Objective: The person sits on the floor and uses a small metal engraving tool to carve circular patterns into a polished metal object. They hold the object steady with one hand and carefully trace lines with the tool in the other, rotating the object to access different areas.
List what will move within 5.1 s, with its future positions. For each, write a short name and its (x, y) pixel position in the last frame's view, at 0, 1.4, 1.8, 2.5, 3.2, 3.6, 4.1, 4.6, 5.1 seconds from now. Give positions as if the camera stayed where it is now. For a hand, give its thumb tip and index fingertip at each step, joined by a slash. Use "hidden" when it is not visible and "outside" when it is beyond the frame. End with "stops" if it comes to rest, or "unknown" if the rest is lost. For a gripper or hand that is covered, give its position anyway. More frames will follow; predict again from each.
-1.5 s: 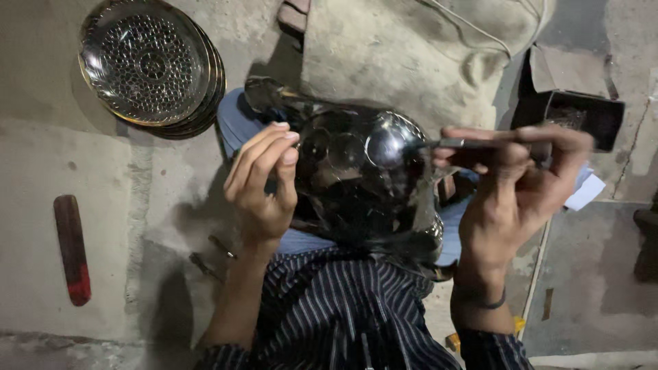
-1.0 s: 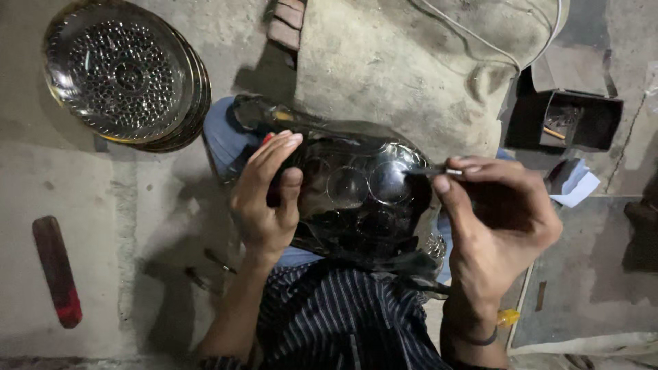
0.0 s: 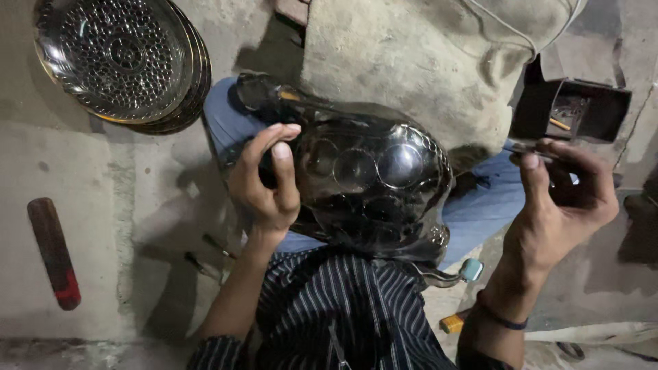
glossy black engraved metal vessel: (360, 175) (352, 155) (359, 162) (356, 172) (356, 174) (358, 178) (365, 178) (360, 179) (355, 182)
engraving tool with dark handle: (555, 156) (571, 195) (562, 176) (537, 135) (501, 158) (498, 163) (510, 114) (488, 115) (546, 131)
left hand: (279, 144)/(275, 126) (261, 108)/(259, 88) (272, 121)/(274, 105) (289, 130)/(296, 120) (292, 135)/(297, 125) (292, 136)/(298, 126) (287, 138)/(294, 128) (283, 149)/(291, 138) (279, 150)/(287, 138)
right hand: (529, 153)/(555, 149) (539, 181)/(562, 177) (525, 171)/(548, 163) (496, 138)/(521, 127) (479, 167)/(493, 155) (471, 168)/(487, 156) (475, 122)/(501, 102) (463, 125)/(483, 99) (509, 135)/(532, 120)

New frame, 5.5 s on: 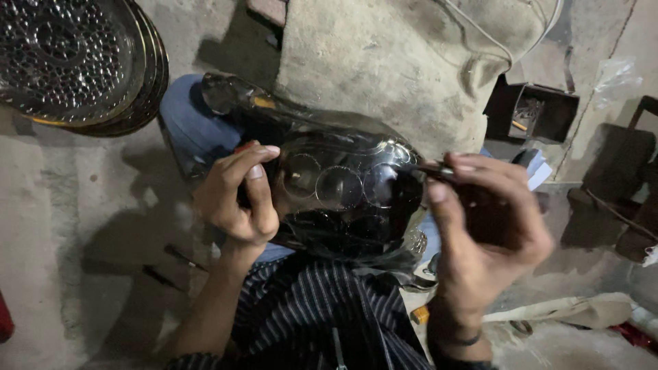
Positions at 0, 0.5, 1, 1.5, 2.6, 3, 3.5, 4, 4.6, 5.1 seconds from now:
glossy black engraved metal vessel: (329, 190) (333, 188) (332, 189) (334, 187) (332, 188) (332, 188) (333, 188) (339, 183) (311, 170) (299, 171)
engraving tool with dark handle: (468, 179) (461, 185) (462, 186) (461, 186) (453, 194) (452, 194) (452, 198) (531, 198) (412, 114) (379, 109)
left hand: (254, 160)/(262, 147) (262, 164)/(271, 150) (262, 165)/(272, 151) (266, 166)/(277, 153) (261, 166)/(271, 152) (262, 167)/(272, 152) (261, 168)/(272, 152) (253, 153)/(264, 141) (208, 122)/(225, 112) (182, 125)/(202, 115)
right hand: (435, 183)/(456, 179) (418, 165)/(437, 163) (418, 165)/(430, 169) (415, 166)/(428, 169) (398, 174)/(414, 178) (399, 177)/(414, 178) (398, 184)/(412, 184) (463, 186)/(495, 180) (377, 151)/(372, 150) (363, 157)/(352, 151)

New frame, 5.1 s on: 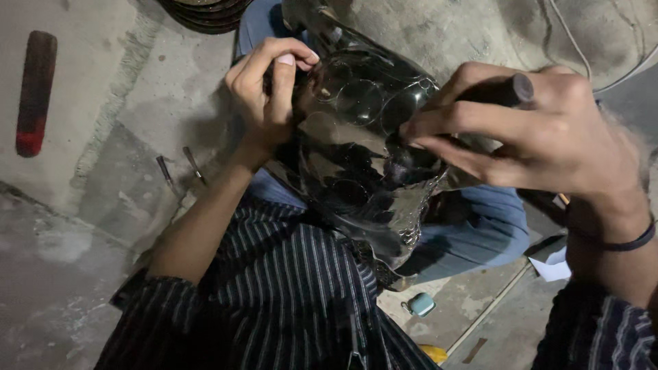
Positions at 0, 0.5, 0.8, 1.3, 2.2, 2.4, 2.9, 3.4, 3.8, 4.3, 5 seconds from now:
engraving tool with dark handle: (471, 105) (454, 104) (453, 106) (462, 110) (471, 106) (470, 104) (469, 112) (467, 112) (470, 117) (477, 124) (489, 131)
left hand: (285, 52)/(305, 53) (275, 53)/(296, 52) (275, 57)/(296, 54) (273, 57)/(296, 54) (271, 61)/(293, 59) (273, 62)/(295, 61) (272, 63)/(294, 63) (272, 67)/(297, 65) (276, 68)/(299, 66) (274, 68)/(299, 67) (271, 71)/(296, 70)
right hand: (432, 147)/(425, 135) (431, 150)/(423, 133) (428, 153)/(423, 136) (439, 164)/(428, 141) (431, 160)/(419, 142) (431, 158)/(415, 143) (437, 162)/(419, 145) (439, 170)/(412, 149) (448, 174)/(420, 157) (440, 184)/(415, 164) (448, 176)/(424, 163)

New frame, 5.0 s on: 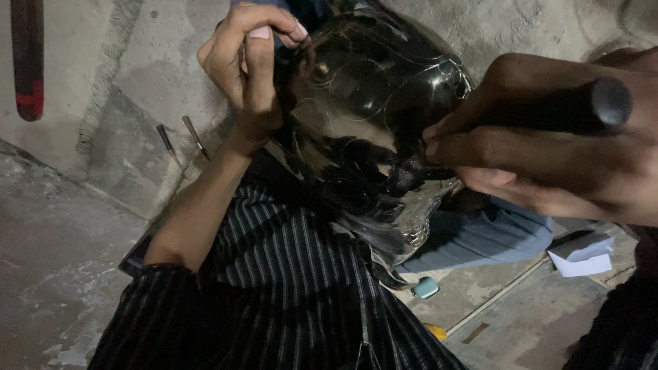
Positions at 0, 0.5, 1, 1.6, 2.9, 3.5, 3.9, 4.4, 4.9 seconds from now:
glossy black engraved metal vessel: (362, 121) (361, 121) (368, 118) (374, 128) (415, 107) (416, 111) stops
engraving tool with dark handle: (535, 114) (543, 119) (551, 115) (609, 152) (502, 238) (498, 247) (498, 250) (486, 249) (483, 248)
left hand: (258, 24)/(292, 23) (254, 26)/(285, 21) (258, 26)/(290, 22) (268, 26)/(294, 24) (323, 8)/(348, 5) (328, 19)/(351, 14) stops
right hand: (473, 167)/(444, 150) (486, 175)/(458, 156) (494, 175)/(465, 160) (507, 177)/(492, 153) (486, 194)/(498, 205) (486, 196)/(489, 209) (485, 198)/(490, 211) (473, 199)/(479, 213) (469, 201)/(477, 214)

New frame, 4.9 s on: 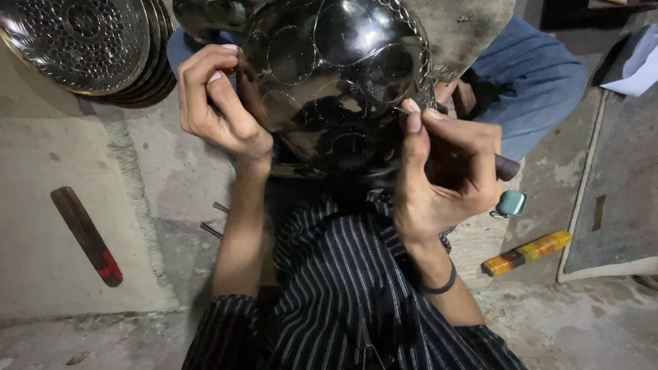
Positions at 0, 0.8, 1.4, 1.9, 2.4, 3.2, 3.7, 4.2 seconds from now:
glossy black engraved metal vessel: (331, 84) (331, 85) (333, 85) (336, 91) (319, 104) (332, 95) (335, 96) (335, 99)
engraving tool with dark handle: (460, 142) (456, 145) (456, 139) (510, 111) (489, 98) (495, 145) (500, 134) (492, 130)
left hand: (213, 72)/(227, 58) (211, 72)/(228, 58) (213, 71)/(229, 54) (207, 65)/(221, 51) (179, 67)/(194, 58) (196, 47)/(207, 47) (202, 49)/(219, 42) (203, 52)/(216, 44)
right hand: (418, 114)/(431, 119) (416, 117)/(428, 122) (413, 115)/(426, 119) (469, 103)/(483, 103) (437, 116)/(453, 104) (449, 149)/(480, 131) (456, 139)/(488, 120) (460, 133)/(479, 116)

